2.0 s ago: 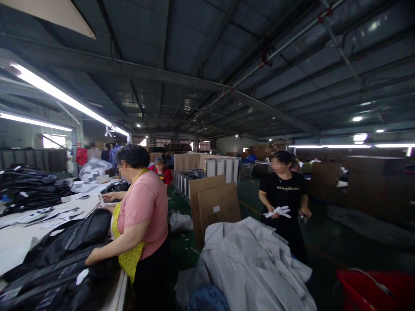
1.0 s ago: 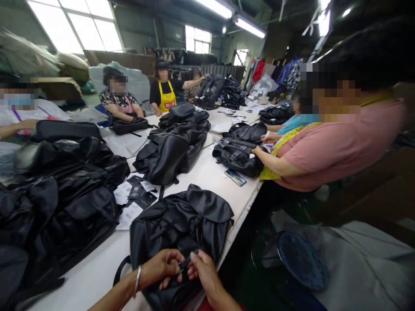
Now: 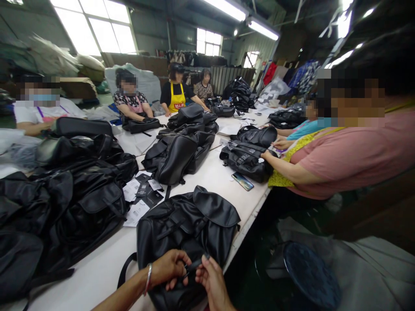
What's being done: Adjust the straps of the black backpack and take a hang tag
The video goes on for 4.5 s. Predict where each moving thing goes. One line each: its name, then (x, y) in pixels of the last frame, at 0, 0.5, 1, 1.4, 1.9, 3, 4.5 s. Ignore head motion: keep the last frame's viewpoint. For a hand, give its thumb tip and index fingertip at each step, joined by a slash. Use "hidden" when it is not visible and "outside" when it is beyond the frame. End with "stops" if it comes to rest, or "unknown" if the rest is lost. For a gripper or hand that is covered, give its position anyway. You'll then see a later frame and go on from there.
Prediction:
black backpack: (186, 242) (185, 242) (184, 243) (184, 242) (185, 241) (185, 233) (207, 207)
left hand: (186, 274)/(190, 267) (184, 274)/(190, 266) (177, 266)/(186, 258) (170, 276)/(190, 251) (174, 275)/(190, 244) (174, 271)/(187, 258) (212, 215)/(211, 211)
right hand: (204, 256)/(202, 262) (199, 256)/(195, 264) (184, 271)/(177, 265) (185, 262)/(181, 263) (191, 265)/(191, 267) (181, 279)/(183, 260) (239, 196)/(240, 194)

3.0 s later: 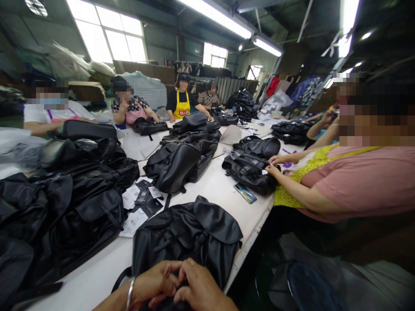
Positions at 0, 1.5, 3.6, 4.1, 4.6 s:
black backpack: (185, 251) (208, 221) (229, 192) (201, 227) (207, 232)
left hand: (171, 296)/(185, 281) (214, 231)/(213, 226) unknown
right hand: (178, 305)/(181, 282) (242, 210)/(242, 207) (230, 189)/(225, 188) (213, 240)/(204, 238) (233, 230)/(227, 218)

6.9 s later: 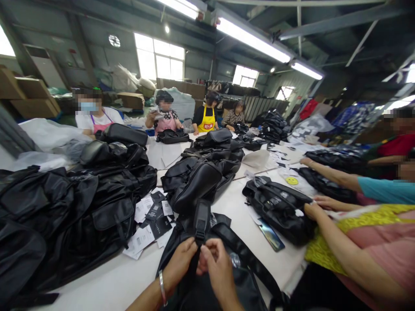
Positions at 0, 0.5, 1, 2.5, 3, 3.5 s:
black backpack: (211, 272) (214, 271) (222, 278) (222, 265) (220, 263) (219, 270)
left hand: (201, 242)/(201, 249) (213, 246)/(205, 255) (213, 249)/(212, 251) (212, 233)/(210, 244) (213, 231)/(214, 242) (181, 251)/(187, 243)
right hand: (205, 246)/(207, 247) (206, 259)/(214, 254) (202, 260)/(202, 263) (209, 253)/(208, 258) (218, 253)/(220, 246) (191, 263)/(193, 249)

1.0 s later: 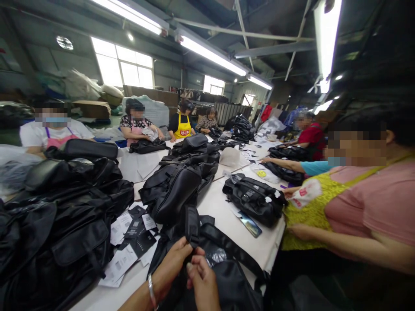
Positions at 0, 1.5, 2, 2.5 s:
black backpack: (207, 272) (208, 261) (205, 259) (205, 266)
left hand: (196, 247)/(197, 250) (195, 233)/(195, 245) (195, 230)/(198, 241) (166, 258)/(172, 250)
right hand: (188, 260)/(188, 265) (195, 253)/(195, 259) (203, 251)/(204, 244) (177, 266)/(178, 254)

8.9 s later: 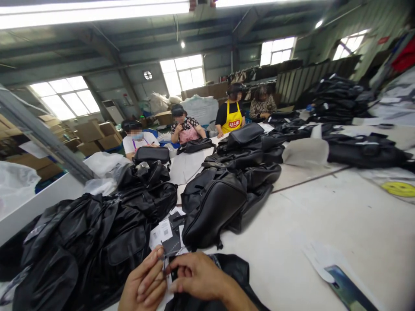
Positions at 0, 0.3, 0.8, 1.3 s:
black and white hang tag: (166, 266) (189, 267) (199, 285) (216, 261)
left hand: (157, 258)/(161, 254) (178, 252)/(182, 254) (201, 253)/(199, 263) (212, 250)/(212, 264)
right hand: (169, 290)/(166, 275) (198, 251)/(198, 256) (215, 263)/(204, 253) (229, 257)/(221, 251)

